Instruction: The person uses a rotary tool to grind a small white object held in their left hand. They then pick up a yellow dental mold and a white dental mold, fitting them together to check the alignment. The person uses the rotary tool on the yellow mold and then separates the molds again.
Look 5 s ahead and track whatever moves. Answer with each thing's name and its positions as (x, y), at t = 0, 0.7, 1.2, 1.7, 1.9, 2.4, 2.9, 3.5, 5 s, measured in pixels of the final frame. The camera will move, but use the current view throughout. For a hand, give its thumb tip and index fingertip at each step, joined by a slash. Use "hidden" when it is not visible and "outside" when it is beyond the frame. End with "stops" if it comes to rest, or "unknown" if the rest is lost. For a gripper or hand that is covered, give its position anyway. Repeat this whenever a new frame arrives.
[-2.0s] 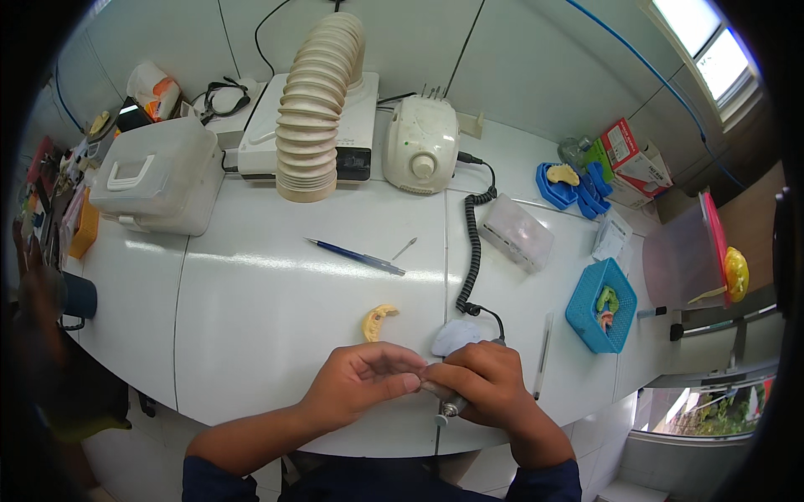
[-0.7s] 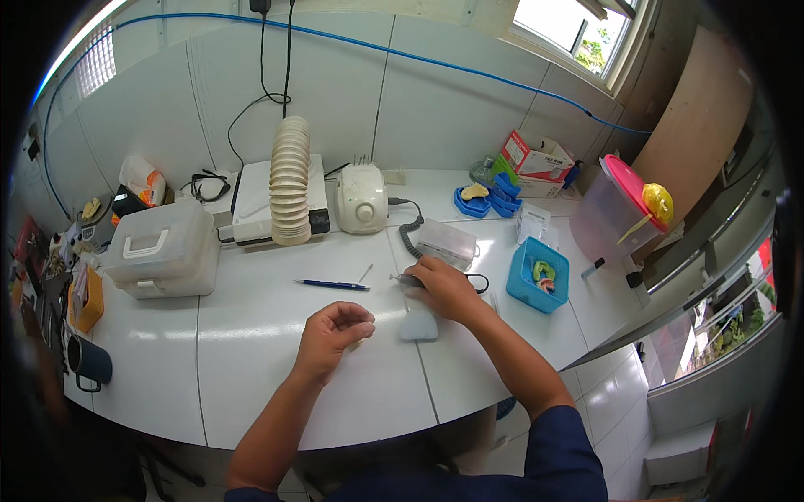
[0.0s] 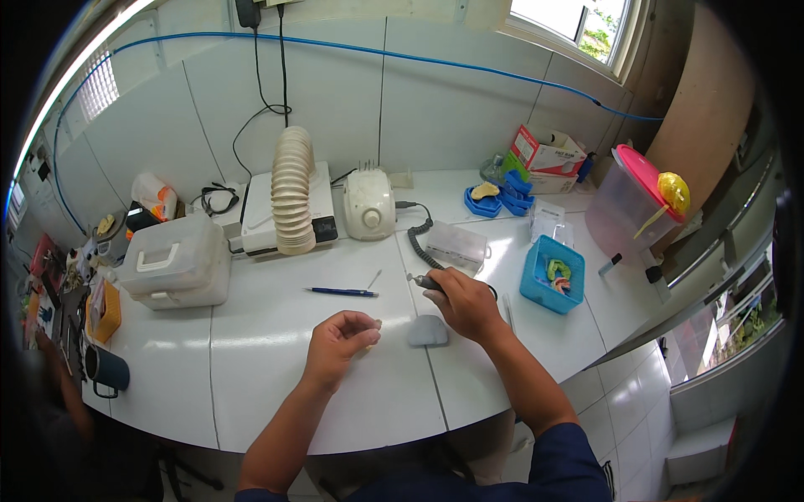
dark gray rotary tool handpiece: (435, 284) (426, 296) (441, 304) stops
small white artificial tooth: hidden hidden (436, 378) (479, 372) (467, 360) (433, 325) (428, 320) (423, 315) (409, 337)
yellow dental mold: (370, 329) (370, 329) (370, 329) (370, 329) (370, 329) (365, 325) (374, 327) (383, 338) (384, 344)
left hand: (377, 335)/(371, 323) (375, 341)/(368, 332) (429, 383)/(420, 367) (449, 382)/(440, 358) (372, 357)/(366, 339) (370, 347)/(361, 318) (381, 354)/(368, 321) (396, 365)/(386, 334) (397, 381)/(394, 331)
right hand: (426, 295)/(431, 278) (413, 305)/(413, 291) (451, 386)/(450, 371) (481, 384)/(487, 376) (522, 468)/(527, 464) (432, 328)/(435, 315) (424, 307)/(418, 301) (424, 321)/(416, 303) (413, 344)/(406, 332)

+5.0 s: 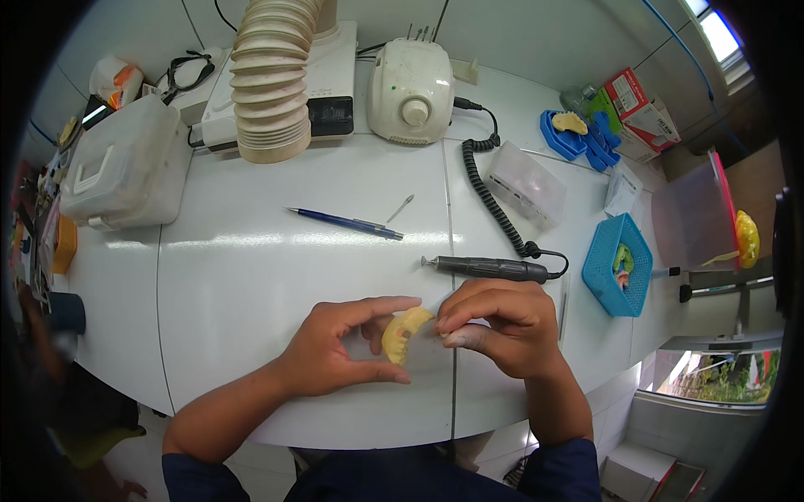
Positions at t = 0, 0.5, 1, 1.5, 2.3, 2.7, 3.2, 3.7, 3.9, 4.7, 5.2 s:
yellow dental mold: (400, 333) (396, 339) (397, 352) (398, 353) (401, 347) (401, 345) (402, 345) (405, 340) (396, 346) (408, 364) (406, 365)
left hand: (407, 385)/(416, 304) (402, 391)/(412, 319) (406, 398)/(419, 330) (403, 401)/(413, 335) (411, 397)/(412, 321) (415, 392)/(412, 315) (374, 335)/(420, 357) (366, 330)/(423, 352) (369, 348)/(421, 347) (398, 425)/(414, 340) (398, 420)/(417, 342)
right hand: (445, 343)/(440, 327) (429, 340)/(416, 312) (428, 352)/(407, 333) (435, 351)/(421, 330) (440, 349)/(425, 334) (425, 350)/(423, 335) (426, 361)/(416, 334) (431, 358)/(415, 328) (434, 354)/(417, 337) (425, 359)/(417, 331) (435, 355)/(424, 339)

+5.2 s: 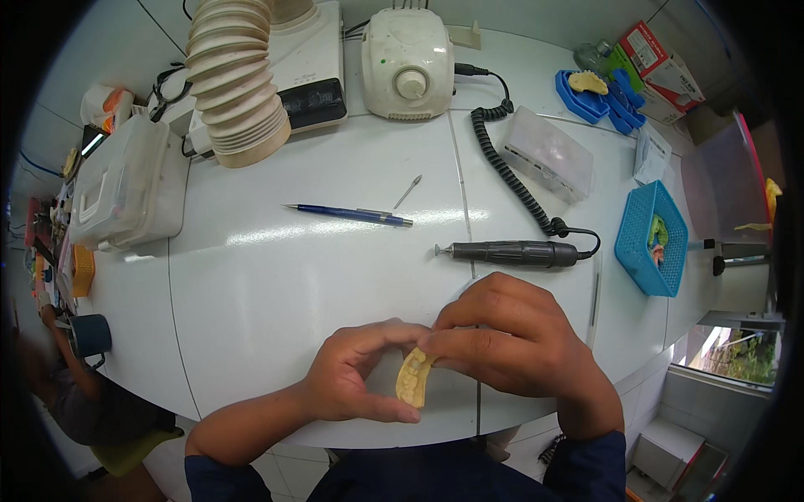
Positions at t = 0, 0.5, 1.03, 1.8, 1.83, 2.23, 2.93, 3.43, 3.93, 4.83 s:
yellow dental mold: (413, 374) (401, 372) (402, 364) (403, 349) (403, 349) (397, 355) (399, 357) (386, 330) (396, 328) (393, 317)
left hand: (413, 425)/(432, 340) (422, 424)/(403, 340) (431, 406)/(408, 342) (420, 394)/(402, 327) (419, 393)/(402, 327) (417, 409)/(415, 321) (420, 415)/(421, 322) (370, 347)/(421, 312) (338, 288)/(423, 318) (348, 320)/(418, 295)
right hand: (451, 356)/(435, 341) (445, 361)/(430, 345) (446, 355)/(429, 340) (449, 351)/(434, 334) (448, 351)/(433, 333) (443, 350)/(427, 336) (441, 361)/(427, 353) (429, 344)/(418, 319) (426, 351)/(417, 313) (503, 278)/(517, 245)

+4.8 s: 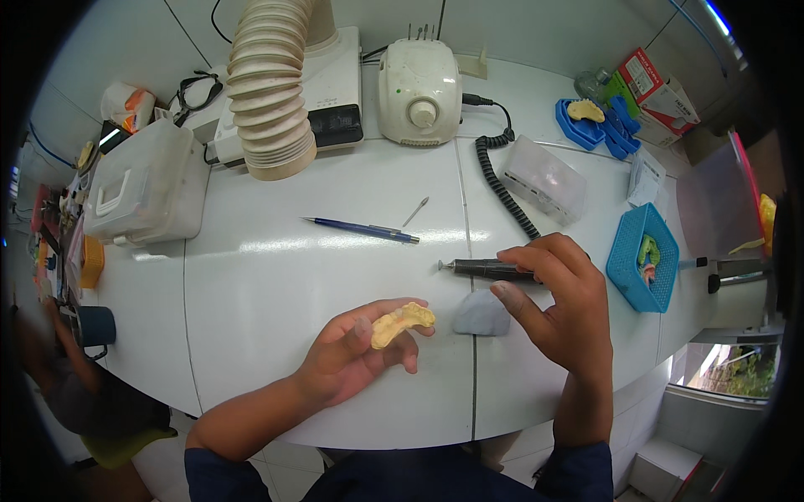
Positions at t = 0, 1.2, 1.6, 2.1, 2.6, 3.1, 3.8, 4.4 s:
yellow dental mold: (400, 323) (410, 321) (408, 317) (407, 322) (406, 329) (411, 344) (408, 347) (413, 355)
bluish-white dental mold: (481, 315) (439, 317) (427, 313) (424, 318) (424, 320) (425, 327) (433, 340) (440, 351)
left hand: (360, 321)/(422, 304) (419, 365)/(420, 290) (415, 354)/(410, 282) (415, 350)/(407, 288) (415, 361)/(403, 296) (422, 376)/(414, 328) (406, 360)/(421, 318) (382, 325)/(403, 354)
right hand: (500, 290)/(512, 261) (457, 328)/(456, 282) (426, 353)/(427, 268) (429, 361)/(421, 275) (435, 368)/(415, 281) (439, 381)/(407, 296) (442, 342)/(423, 302) (434, 315)/(436, 341)

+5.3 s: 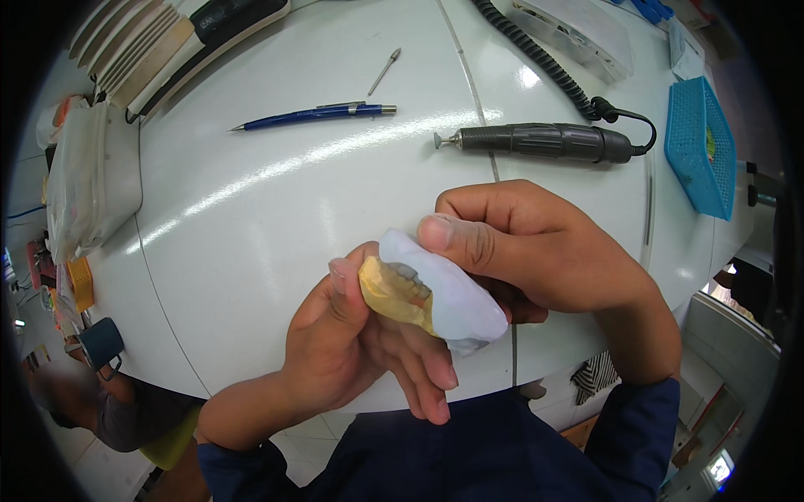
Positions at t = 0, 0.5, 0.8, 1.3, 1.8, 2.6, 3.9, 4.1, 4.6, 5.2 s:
yellow dental mold: (393, 295) (398, 296) (403, 297) (416, 298) (398, 289) (398, 297) (396, 301) (398, 304) (398, 300) (398, 295)
left hand: (326, 252)/(428, 280) (334, 256)/(411, 288) (337, 256)/(405, 288) (337, 257)/(434, 256) (335, 245)/(415, 279) (334, 251)/(407, 272) (341, 274)/(394, 282) (344, 281)/(396, 284) unknown
right hand: (423, 224)/(441, 281) (427, 222)/(453, 281) (432, 226)/(461, 273) (431, 226)/(467, 271) (423, 213)/(449, 272) (431, 233)/(452, 259) (422, 230)/(449, 261) (428, 240)/(444, 260) (434, 241)/(438, 263) (418, 217)/(449, 281)

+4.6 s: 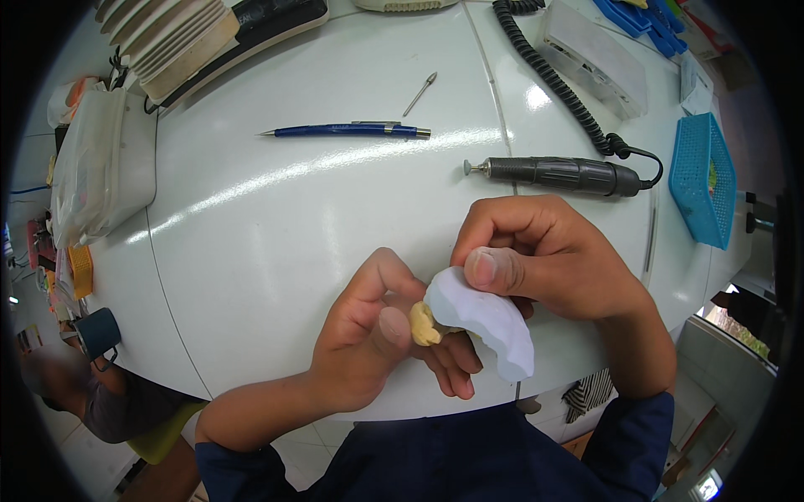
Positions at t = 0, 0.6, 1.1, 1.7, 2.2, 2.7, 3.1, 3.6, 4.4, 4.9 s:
yellow dental mold: (424, 316) (424, 311) (399, 301) (416, 312) (410, 311) (408, 356) (409, 387) (419, 399) (410, 380) (418, 329)
bluish-white dental mold: (484, 318) (474, 303) (462, 308) (474, 318) (449, 290) (428, 324) (420, 355) (426, 368) (449, 358) (475, 325)
right hand: (466, 264)/(463, 283) (453, 241)/(470, 300) (447, 242)/(476, 310) (462, 265)/(470, 263) (478, 321)/(429, 222) (488, 359)/(402, 282) (484, 367)/(393, 325) (491, 375)/(406, 351) (461, 365)/(429, 316) (458, 261)/(452, 335)

